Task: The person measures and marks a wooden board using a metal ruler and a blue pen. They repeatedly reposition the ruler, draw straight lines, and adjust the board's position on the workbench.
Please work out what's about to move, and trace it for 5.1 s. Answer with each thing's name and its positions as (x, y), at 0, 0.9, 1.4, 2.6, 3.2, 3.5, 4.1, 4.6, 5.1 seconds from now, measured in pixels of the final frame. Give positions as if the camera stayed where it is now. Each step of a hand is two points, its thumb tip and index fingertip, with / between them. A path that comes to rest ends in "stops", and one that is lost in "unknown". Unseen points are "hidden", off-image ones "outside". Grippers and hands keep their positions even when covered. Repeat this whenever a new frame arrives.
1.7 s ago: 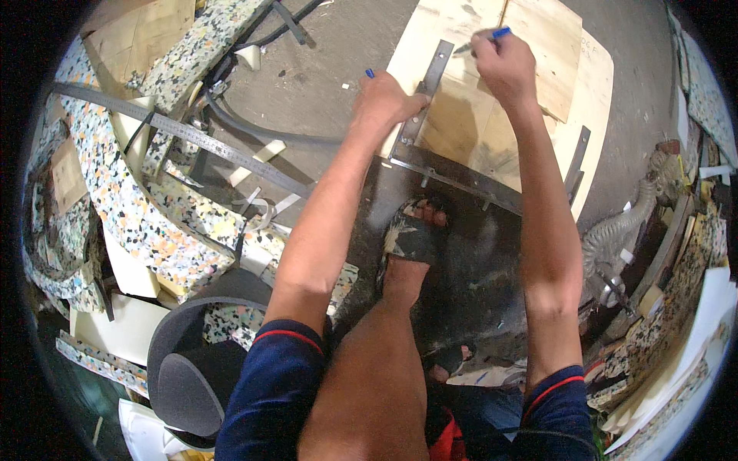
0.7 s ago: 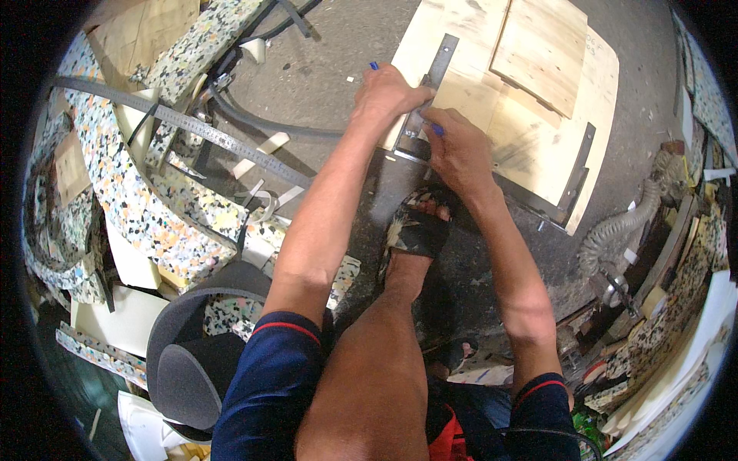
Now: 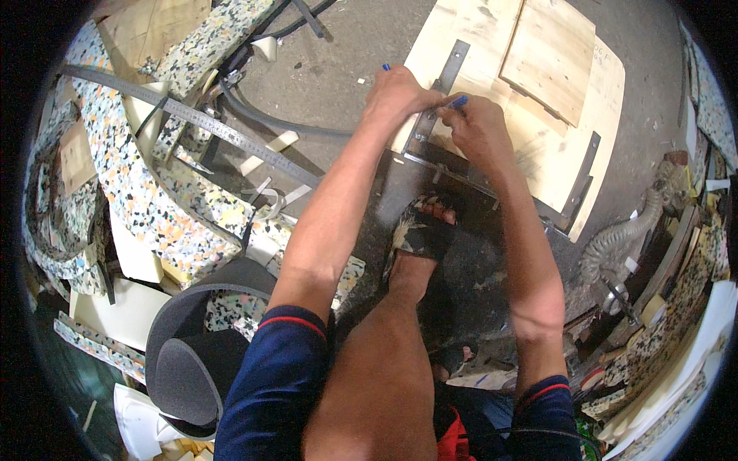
blue marker pen: (452, 105) (426, 91) (415, 121) (511, 201) (490, 198) (499, 171) (474, 165) (520, 185) (496, 196)
blue pen cap: (386, 67) hidden hidden (431, 204) (439, 242) (438, 240) (436, 237) stops
left hand: (439, 104)/(404, 87) (436, 71)/(400, 77) (381, 53)/(375, 79) (434, 223)/(444, 213) (438, 250)/(446, 230) (439, 248)/(445, 227) (438, 244)/(443, 225) stops
right hand: (441, 110)/(443, 109) (430, 107)/(431, 107) (422, 123)/(423, 119) (503, 201)/(508, 189) (488, 197)/(494, 193) (492, 178)/(497, 178) (479, 177)/(484, 174) (512, 186)/(512, 179) (494, 195)/(494, 186)

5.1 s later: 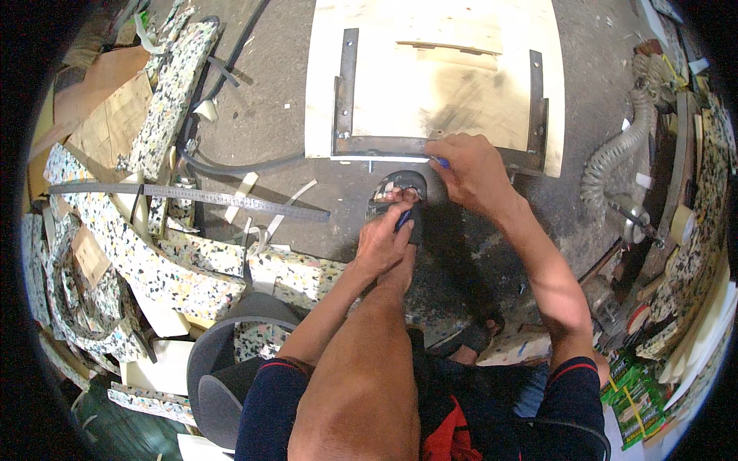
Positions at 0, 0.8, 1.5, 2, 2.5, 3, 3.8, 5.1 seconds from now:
blue marker pen: (439, 160) (480, 138) (569, 148) (564, 140) (563, 140) (554, 141) (569, 133) (594, 116)
blue pen cap: (402, 219) (405, 216) (426, 220) (443, 223) (440, 222) hidden hidden hidden
left hand: (410, 224)/(408, 204) (407, 221)/(406, 203) (453, 221)/(457, 211) (446, 227)/(443, 217) stops
right hand: (436, 161)/(433, 151) (477, 136)/(477, 128) (563, 149)/(565, 142) (559, 140)/(560, 133) (558, 141)/(559, 134) (549, 142)/(551, 132) (563, 129)/(561, 127) (589, 111)/(586, 109)

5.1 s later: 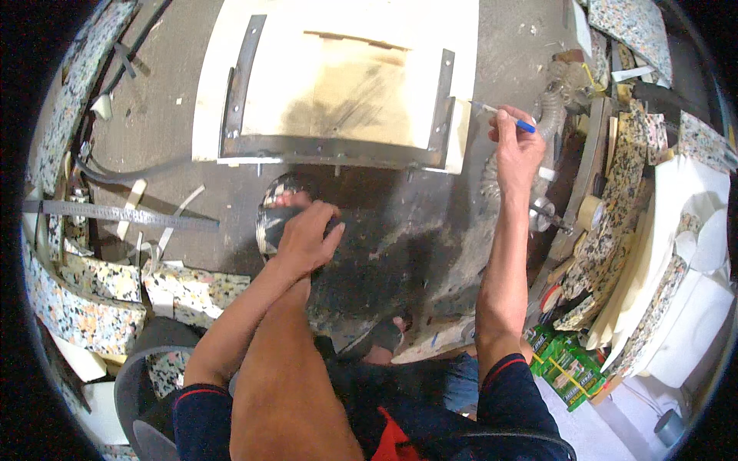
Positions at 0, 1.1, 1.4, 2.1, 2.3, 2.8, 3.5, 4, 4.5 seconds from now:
blue marker pen: (504, 116) (470, 61) (474, 45) (467, 62) (461, 46) (484, 59) (523, 84) (490, 213) (480, 203)
blue pen cap: hidden hidden hidden hidden hidden hidden (320, 220) (300, 199) (299, 204)
left hand: (339, 227)/(335, 216) (339, 229)/(334, 217) (341, 227)/(335, 217) (341, 227)/(334, 217) (341, 226)/(334, 216) (342, 227)/(336, 215) (333, 219)/(327, 210) (313, 196)/(307, 192) (312, 203)/(305, 198)
right hand: (500, 112)/(496, 109) (463, 60)/(465, 60) (465, 45)/(470, 55) (462, 61)/(464, 59) (458, 51)/(464, 53) (475, 56)/(470, 60) (519, 74)/(511, 82) (493, 208)/(487, 203) (481, 198)/(475, 194)

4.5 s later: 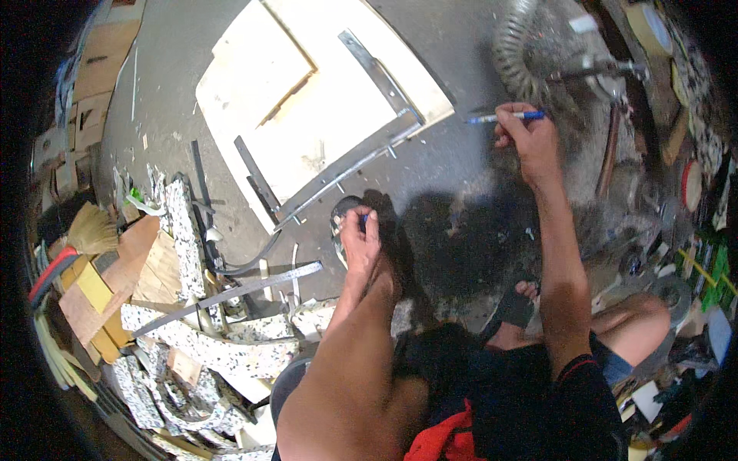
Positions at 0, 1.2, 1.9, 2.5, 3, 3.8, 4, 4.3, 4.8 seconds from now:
blue marker pen: (505, 118) (415, 66) (270, 175) (236, 159) (239, 156) (243, 152) (218, 158) (226, 213) (246, 229)
blue pen cap: (362, 221) (273, 254) (293, 249) (303, 254) (299, 253) (303, 248) (294, 250) (274, 240) (277, 239)
left hand: (371, 215)/(366, 214) (274, 239)/(283, 244) (297, 229)/(305, 247) (306, 236)/(315, 251) (302, 234)/(313, 249) (306, 232)/(316, 245) (296, 238)/(308, 243) (287, 236)/(282, 225) (293, 238)/(283, 227)
right hand: (497, 112)/(495, 111) (441, 57)/(435, 48) (301, 154)/(304, 149) (252, 149)/(253, 143) (256, 145)/(258, 141) (262, 141)/(264, 135) (247, 131)/(251, 130) (264, 181)/(266, 172) (278, 210)/(280, 206)

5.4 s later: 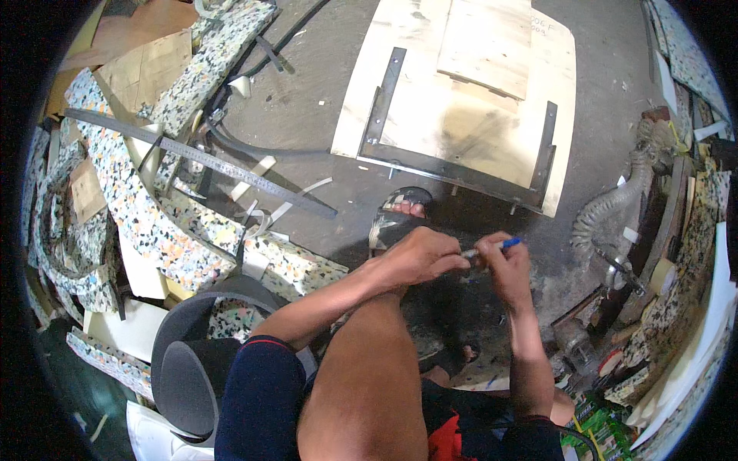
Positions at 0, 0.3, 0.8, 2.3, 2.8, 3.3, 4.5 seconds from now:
blue marker pen: (487, 249) (489, 285) (486, 293) stops
blue pen cap: (473, 256) (490, 274) (482, 281) stops
plywood board with grey smudges: (467, 92) (467, 92) (467, 92) (434, 86) (428, 86) (373, 99) (342, 109)
U-shaped metal bracket: (450, 174) (450, 174) (450, 174) (388, 151) (365, 158) (293, 193) (286, 212)
plywood board with brown knot: hidden hidden hidden (562, 113) (557, 125) (520, 112) (568, 85)
U-shaped metal bracket: hidden hidden hidden (545, 162) (527, 187) (477, 176) (559, 168)
left hand: (460, 267)/(454, 255) (419, 234)/(407, 236) (345, 162)/(357, 175) (346, 117)/(354, 123) (316, 116)/(316, 122) (240, 158)/(247, 155) (240, 180)/(249, 175)
right hand: (480, 243)/(478, 249) (487, 286)/(494, 283) (501, 213)/(507, 214) (536, 173)/(506, 177) (536, 171)/(554, 182) (547, 153)/(555, 180) (649, 133)/(650, 140)

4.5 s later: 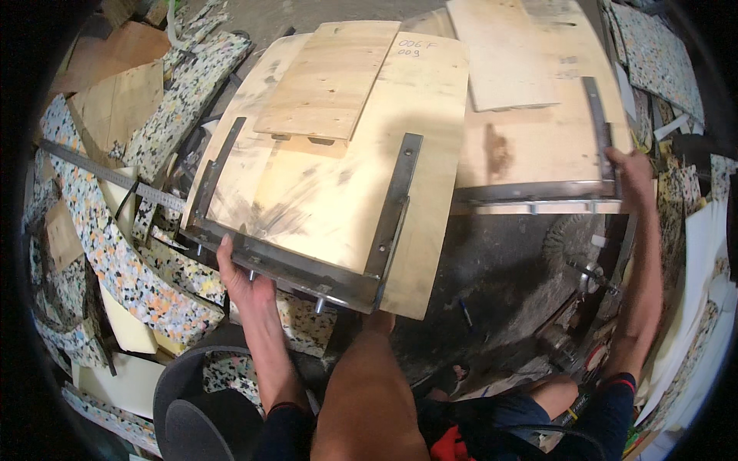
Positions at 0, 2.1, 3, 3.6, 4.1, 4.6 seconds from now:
plywood board with grey smudges: (323, 161) (386, 118) hidden hidden hidden hidden
U-shaped metal bracket: (277, 267) (398, 195) hidden hidden hidden hidden
plywood board with brown knot: (530, 115) (590, 146) (428, 140) (420, 135) stops
U-shaped metal bracket: (525, 194) (604, 272) (422, 173) (423, 173) (419, 207) (420, 216)
left hand: (225, 236)/(231, 228) (446, 165)/(476, 163) (333, 87)/(320, 102) (342, 164)/(351, 143) (338, 232)/(333, 201) (331, 225)/(331, 213)

